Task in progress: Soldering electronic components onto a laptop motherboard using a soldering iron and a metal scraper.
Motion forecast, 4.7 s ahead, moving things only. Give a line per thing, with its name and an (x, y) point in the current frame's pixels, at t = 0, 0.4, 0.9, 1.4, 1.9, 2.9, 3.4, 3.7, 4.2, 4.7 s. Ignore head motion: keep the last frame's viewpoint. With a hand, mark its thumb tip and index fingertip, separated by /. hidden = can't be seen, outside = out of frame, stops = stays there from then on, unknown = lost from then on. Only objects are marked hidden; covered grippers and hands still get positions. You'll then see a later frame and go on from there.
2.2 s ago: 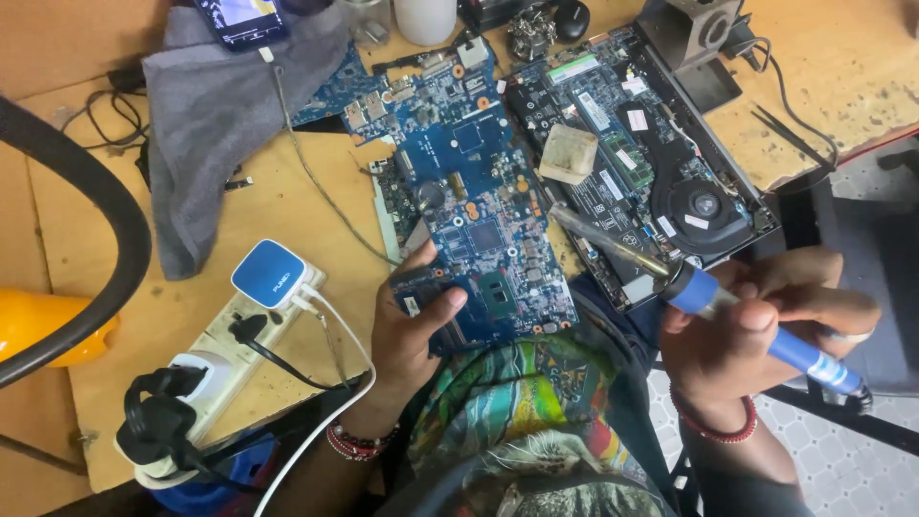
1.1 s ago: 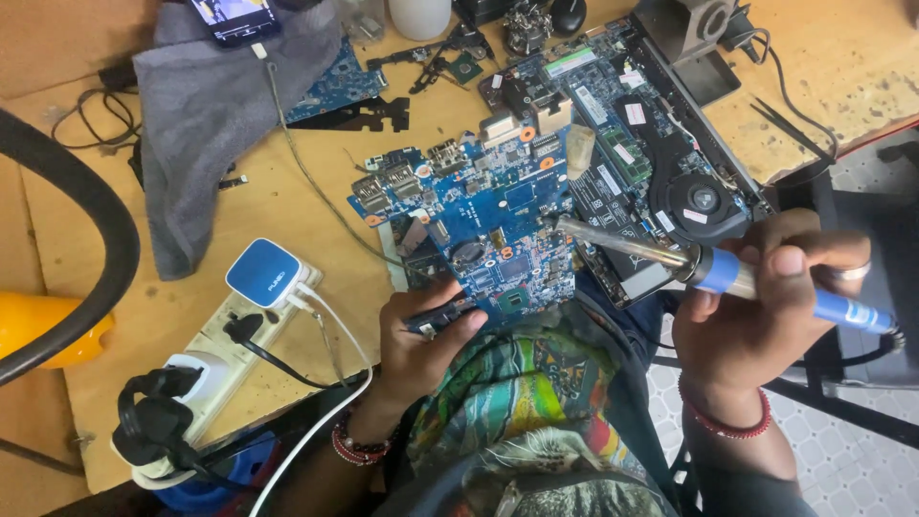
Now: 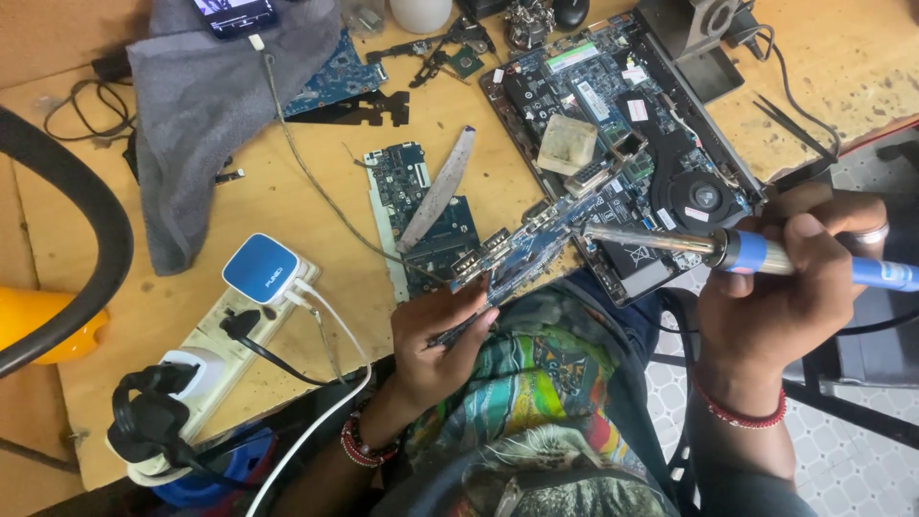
blue laptop motherboard: (531, 241) (511, 211) (443, 227) (433, 248) (443, 253) (460, 248) (525, 234) (507, 237) stops
blue-handled soldering iron: (750, 253) (820, 267) (799, 242) (654, 265) (641, 267) (707, 207) (780, 169) (769, 166) (747, 168) (746, 164)
flat metal scraper: (441, 188) (441, 188) (441, 188) (441, 188) (441, 188) (441, 188) (441, 188) (441, 188) (441, 188) (456, 203)
left hand: (495, 316)/(489, 291) (482, 303)/(446, 239) (419, 317)/(460, 274) (437, 296)/(487, 326) (446, 303)/(488, 332) (440, 328)/(481, 318) (488, 300)/(477, 289) (479, 287)/(469, 267) (489, 268)/(459, 237) (493, 248)/(461, 207)
right hand: (799, 226)/(811, 245) (857, 249)/(854, 269) (841, 279)/(836, 264) (664, 302)/(690, 278) (660, 303)/(677, 270) (753, 192)/(728, 206) (841, 159)/(810, 170) (817, 167)/(793, 167) (795, 163)/(776, 175) (794, 157)/(779, 170)

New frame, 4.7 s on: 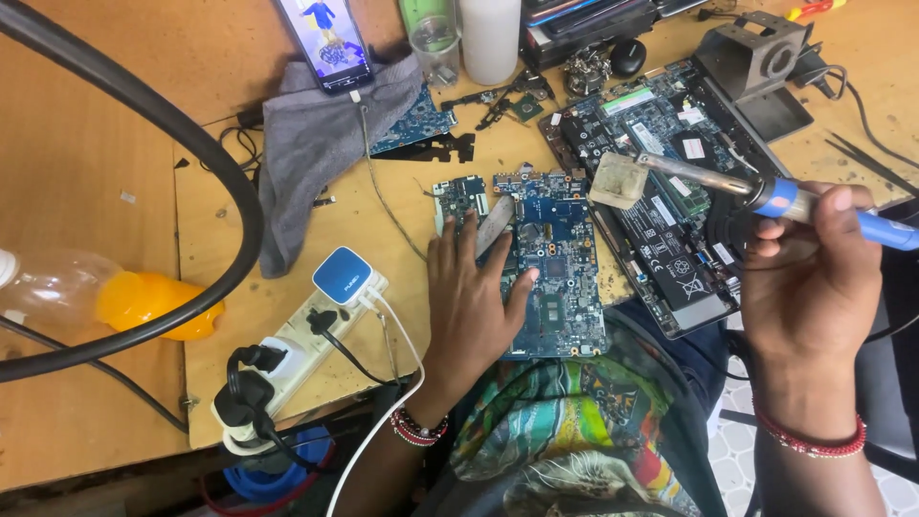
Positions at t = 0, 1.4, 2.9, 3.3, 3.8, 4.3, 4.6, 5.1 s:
blue laptop motherboard: (550, 266) (537, 281) stops
blue-handled soldering iron: (783, 200) (774, 213) (622, 270) (611, 281) (603, 286) (634, 256) (592, 291) (643, 269)
flat metal scraper: (494, 225) (534, 224) (494, 208) (489, 204) (480, 203) (475, 198) (481, 198) (495, 206)
left hand: (532, 271)/(507, 234) (496, 288)/(483, 235) (465, 269)/(482, 230) (461, 266)/(476, 230) (458, 267)/(477, 239) (453, 265)/(470, 230) (458, 268)/(468, 226) (466, 273)/(485, 242)
right hand: (831, 193)/(818, 206) (794, 244)/(818, 224) (604, 314)/(618, 308) (607, 295)/(628, 291) (604, 310)/(619, 297) (632, 291)/(654, 287) (598, 320)/(608, 315) (642, 296)/(667, 286)

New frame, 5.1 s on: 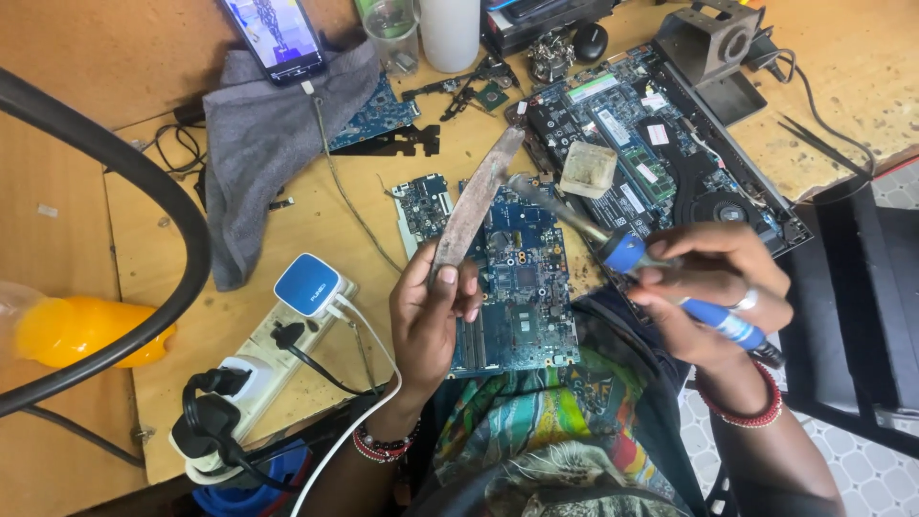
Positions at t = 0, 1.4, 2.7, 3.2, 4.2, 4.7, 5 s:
blue-handled soldering iron: (632, 258) (601, 286) (598, 262) (608, 258) (605, 277) (618, 263) (605, 282)
left hand: (450, 272)/(467, 238) (455, 275)/(468, 233) (473, 285)/(464, 232) (466, 279)/(461, 237) stops
right hand: (631, 286)/(656, 275) (583, 311)/(599, 303) (604, 288)/(617, 274) (616, 284)/(629, 268) (611, 314)/(620, 304) (625, 310)/(635, 299) (623, 321)/(624, 307)

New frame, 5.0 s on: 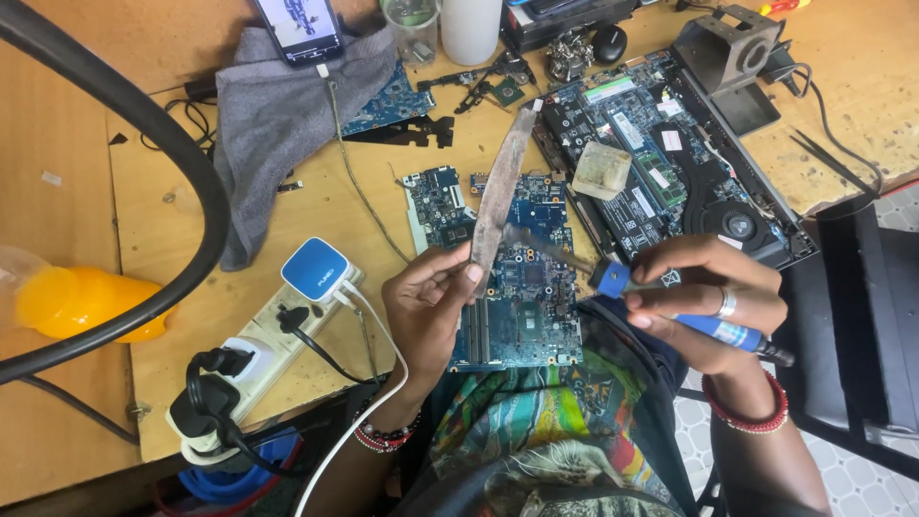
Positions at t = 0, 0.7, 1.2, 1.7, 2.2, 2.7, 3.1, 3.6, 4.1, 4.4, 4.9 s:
blue-handled soldering iron: (620, 283) (621, 290) (624, 295) (617, 295) (617, 296) (618, 286) (621, 284) (624, 284) (623, 284) (658, 288) (775, 206)
right hand: (637, 323)/(638, 309) (637, 323)/(636, 312) (635, 327)/(637, 316) (632, 328)/(638, 320) (629, 330)/(627, 322) (626, 325)/(634, 317) (633, 319)/(637, 310) (637, 320)/(642, 308) (631, 319)/(637, 310) (689, 314)/(698, 303) (812, 194)/(786, 198)

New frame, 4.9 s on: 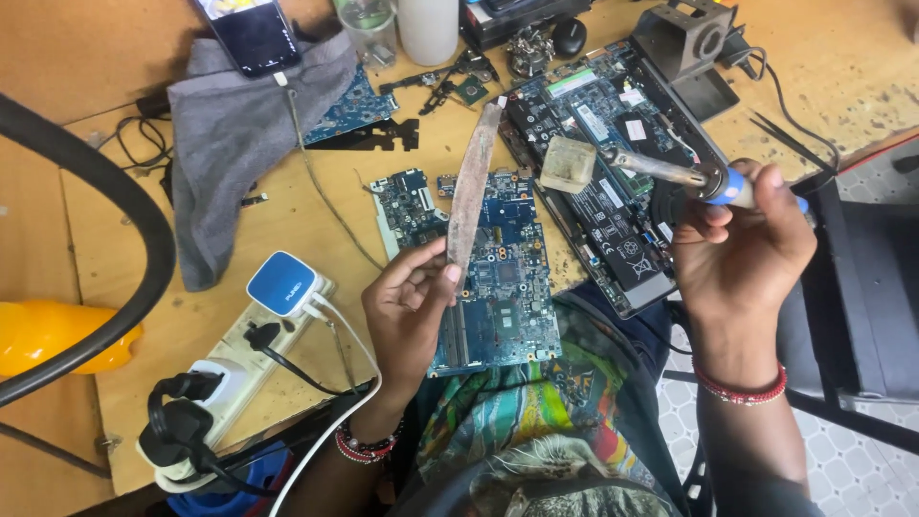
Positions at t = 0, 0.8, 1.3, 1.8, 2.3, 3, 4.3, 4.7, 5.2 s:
blue laptop motherboard: (503, 270) (503, 270) (503, 270) (503, 265) (497, 250) (458, 198) (468, 217) (477, 224) (479, 227)
blue-handled soldering iron: (732, 188) (742, 181) (737, 182) (755, 177) (770, 178) (822, 171) (710, 243) (668, 245) (661, 251)
flat metal scraper: (471, 187) (468, 199) (374, 187) stops
dark circuit board with pale edge strip: (412, 220) (412, 220) (412, 220) (418, 230) (414, 245) stops
left hand: (454, 274)/(441, 238) (428, 265)/(380, 211) (538, 360)/(493, 244) (525, 375)/(473, 256) (526, 343)/(484, 253) (409, 311)/(456, 244) (369, 312)/(482, 271) (382, 331)/(472, 262) (409, 352)/(482, 265)
right hand: (766, 174)/(742, 180) (787, 169)/(761, 174) (783, 171)/(758, 178) (803, 171)/(777, 177) (818, 174)/(792, 177) (865, 189)/(852, 179) (697, 283)/(744, 256) (669, 276)/(697, 256) (667, 287)/(695, 262)

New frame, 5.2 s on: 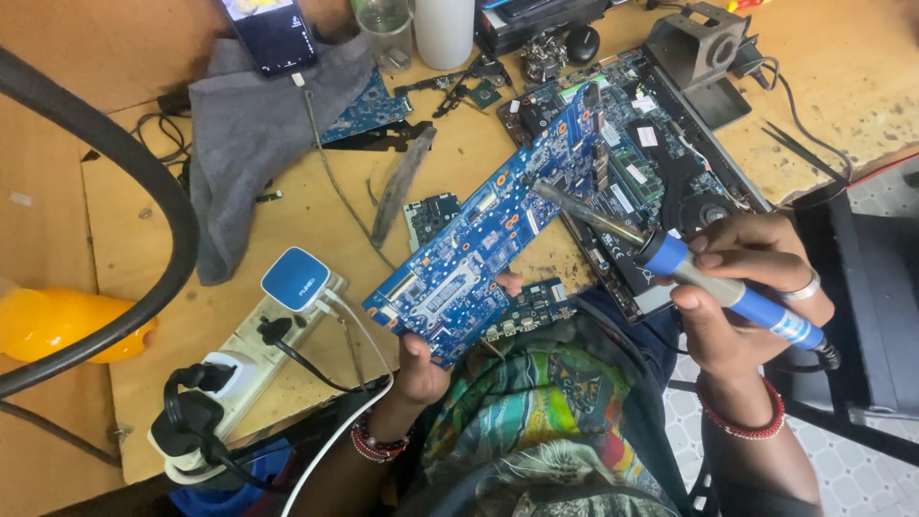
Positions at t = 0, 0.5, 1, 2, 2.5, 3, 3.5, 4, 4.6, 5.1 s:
blue laptop motherboard: (491, 230) (514, 225) (543, 253) (518, 229) (494, 200) (500, 201) (507, 198) (512, 199) (527, 203) (528, 204)
blue-handled soldering iron: (672, 258) (685, 251) (701, 229) (726, 210) (697, 288) (684, 277) (689, 269) (699, 260) (717, 265) (711, 277)
left hand: (420, 351)/(493, 268) (478, 365)/(512, 287) (507, 409)/(506, 296) (524, 362)/(491, 260) (499, 297)/(485, 255) (517, 308)/(488, 255) (509, 298)/(493, 254) (490, 293)/(496, 255) (478, 294)/(505, 255) (511, 310)/(508, 257)
right hand: (678, 294)/(706, 270) (709, 270)/(717, 248) (727, 239)/(720, 221) (766, 217)/(766, 214) (718, 322)/(742, 296) (706, 299)/(723, 287) (727, 281)/(732, 281) (732, 271)/(740, 273) (715, 293)/(751, 277) (699, 312)/(733, 300)

